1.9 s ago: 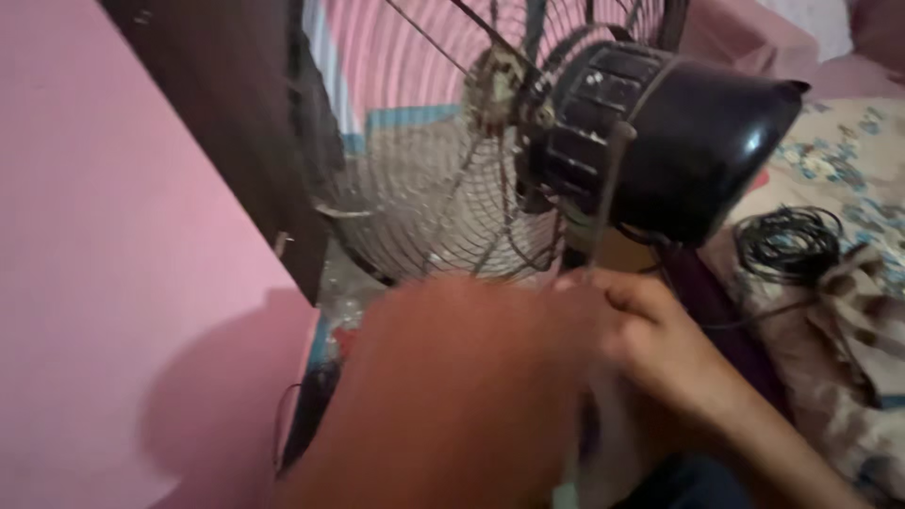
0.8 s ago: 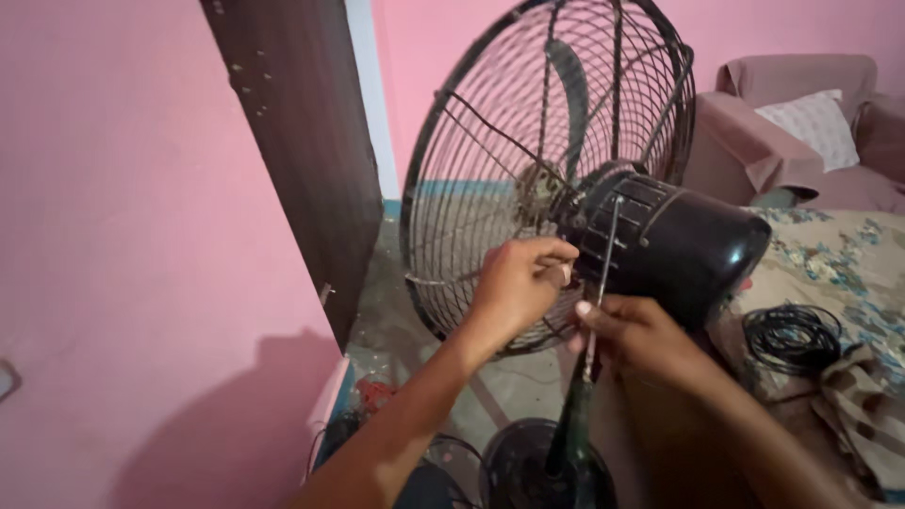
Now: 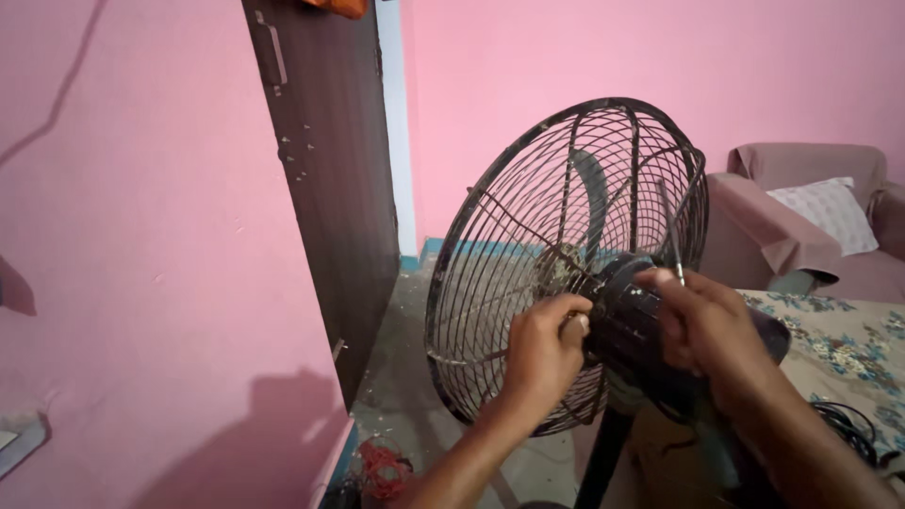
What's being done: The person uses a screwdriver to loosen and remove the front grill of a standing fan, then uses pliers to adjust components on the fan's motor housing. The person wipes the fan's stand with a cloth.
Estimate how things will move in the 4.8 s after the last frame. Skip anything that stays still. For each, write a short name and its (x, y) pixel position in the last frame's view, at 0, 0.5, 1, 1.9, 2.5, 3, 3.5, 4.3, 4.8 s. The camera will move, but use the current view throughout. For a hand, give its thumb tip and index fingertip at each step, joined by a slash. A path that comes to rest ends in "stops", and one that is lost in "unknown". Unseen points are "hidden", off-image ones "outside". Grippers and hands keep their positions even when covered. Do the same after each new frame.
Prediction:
long green-handled screwdriver: (686, 300) (614, 325) (654, 285) (651, 283) (678, 285) (664, 284) (657, 277) stops
right hand: (662, 280)/(638, 289) (615, 296)/(603, 290) (615, 290)/(614, 259) (614, 281)/(611, 263) (612, 318)/(610, 266) (606, 312)/(603, 270) (606, 307)/(602, 269) stops

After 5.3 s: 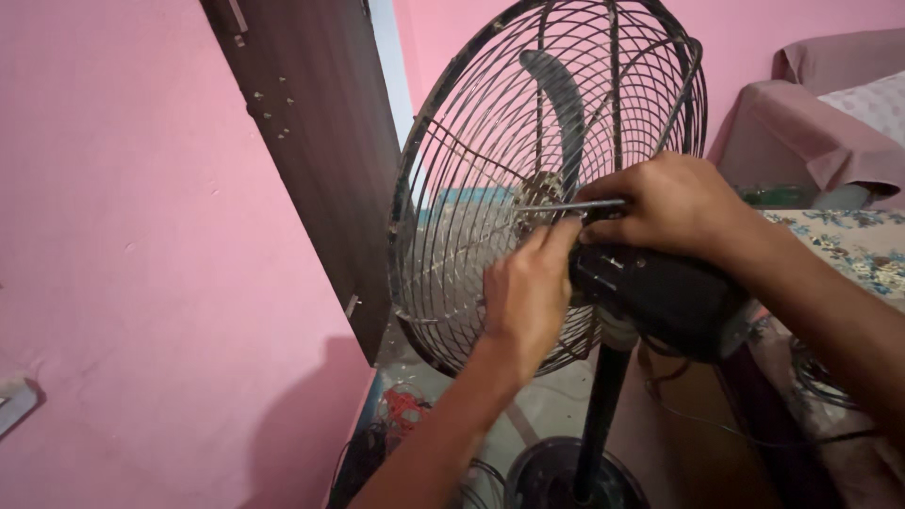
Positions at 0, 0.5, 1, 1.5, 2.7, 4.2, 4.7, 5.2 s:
left hand: (555, 258)/(576, 223) (560, 243)/(568, 230) (550, 264)/(572, 240) (549, 245)/(571, 231) (553, 244)/(553, 233) (542, 245)/(552, 236) (542, 245)/(550, 236) (552, 243)/(557, 237)

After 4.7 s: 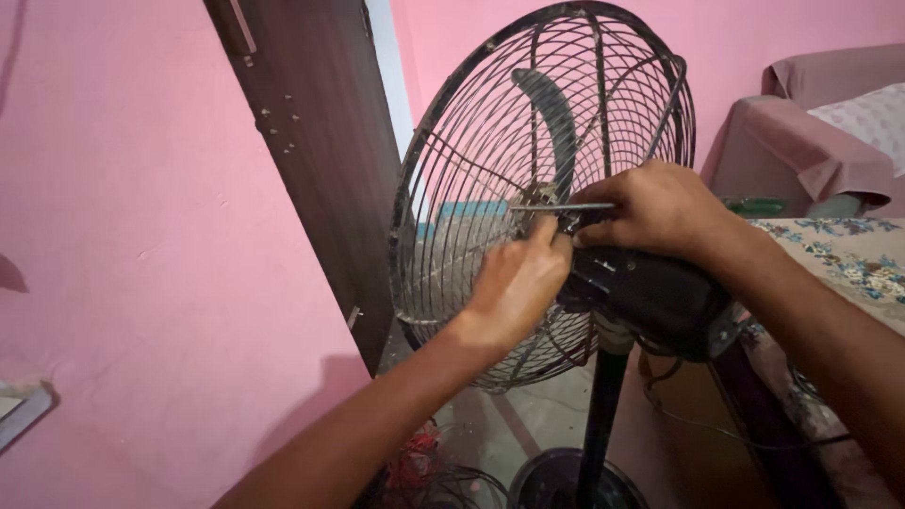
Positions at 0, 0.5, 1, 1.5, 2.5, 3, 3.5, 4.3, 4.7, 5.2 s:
long green-handled screwdriver: (633, 206) (638, 205) (638, 205) (637, 207) (642, 208) (657, 97) (532, 270) (441, 258) (439, 254) (443, 249)
left hand: (542, 257)/(549, 248) (551, 255)/(556, 249) (552, 254)/(560, 245) (551, 258)/(561, 249) (557, 261)/(564, 254) (569, 216)/(576, 210) (506, 297)/(518, 280) (411, 264)/(419, 263) (406, 262)/(413, 256) (421, 255)/(425, 255)
right hand: (585, 242)/(578, 201) (587, 241)/(579, 200) (587, 238)/(580, 199) (589, 238)/(579, 199) (591, 237)/(580, 199) (636, 86)/(621, 92) (572, 215)/(537, 252) (561, 273)/(607, 175) stops

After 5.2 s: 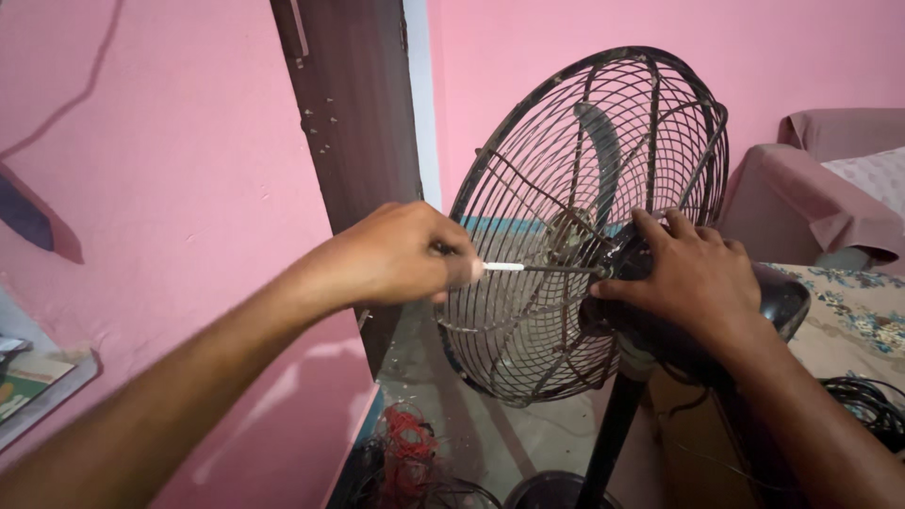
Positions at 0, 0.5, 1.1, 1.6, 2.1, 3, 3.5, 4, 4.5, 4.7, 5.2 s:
long green-handled screwdriver: (495, 266) (503, 264) (502, 276) (495, 266) (503, 273) (510, 276) (510, 277) (506, 276) (503, 271) (499, 286) (494, 282)
left hand: (476, 270)/(474, 271) (456, 276)/(478, 261) (491, 273)/(488, 296) (476, 256)/(478, 283) (468, 282)/(491, 267) (488, 282)/(498, 286) (500, 291)/(488, 297) (461, 287)/(496, 268) (477, 289)/(481, 281) (485, 294)/(500, 278) (484, 295)/(494, 289)

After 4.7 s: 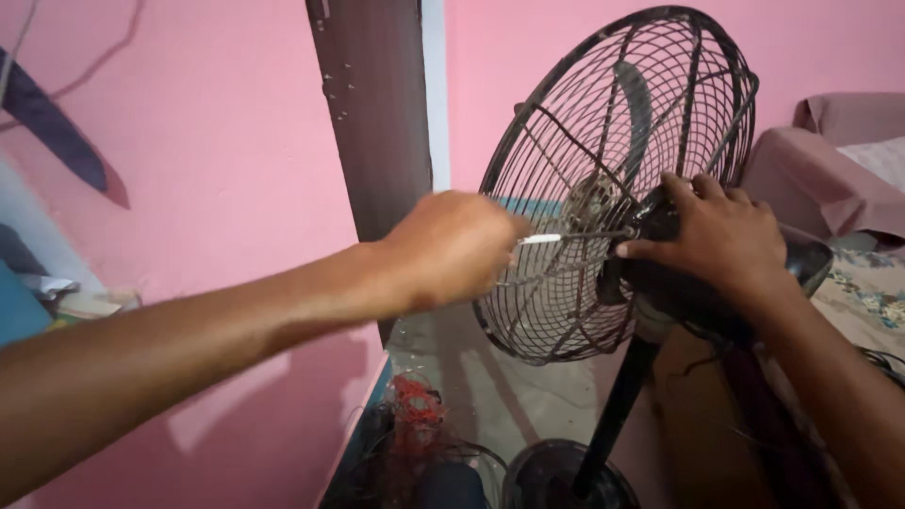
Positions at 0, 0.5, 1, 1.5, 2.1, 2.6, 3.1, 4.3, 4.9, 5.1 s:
left hand: (512, 247)/(527, 233) (510, 250)/(519, 247) (497, 262)/(501, 264) (515, 244)/(518, 245) (515, 244)/(515, 245) (511, 242)/(511, 242) (510, 243)/(511, 242) (504, 240)/(512, 239) stops

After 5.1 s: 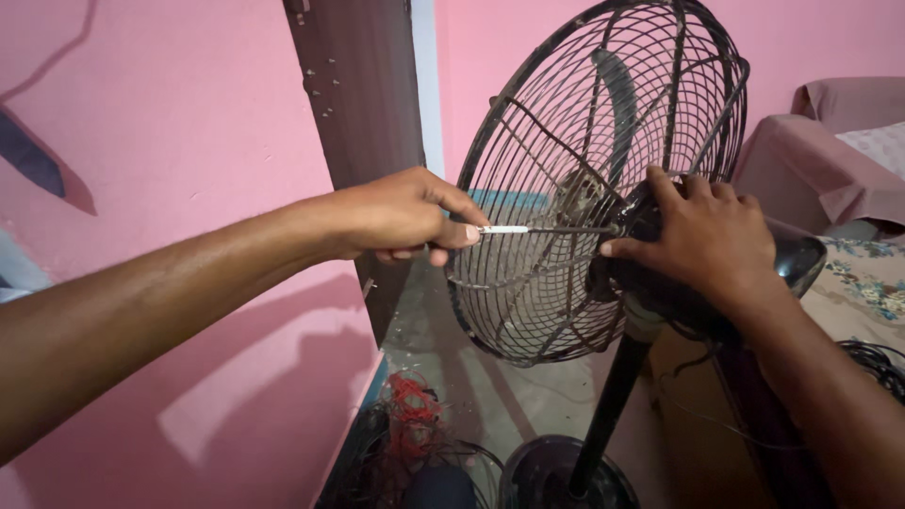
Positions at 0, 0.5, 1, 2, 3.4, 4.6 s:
long green-handled screwdriver: (493, 229) (498, 231) (508, 246) (498, 109) (508, 133) (509, 78)
black standing fan: (626, 235) (628, 235) (629, 237) (630, 231) (599, 223) (614, 219)
left hand: (477, 238)/(490, 232) (496, 239)/(511, 214) (469, 268)/(497, 246) (510, 179)/(491, 169) (545, 203)/(542, 203) (515, 126)/(503, 126)
right hand: (605, 250)/(656, 166) (606, 254)/(655, 167) (607, 250)/(658, 167) (721, 212)/(738, 210) (822, 127)/(816, 136) (788, 362)/(864, 297)

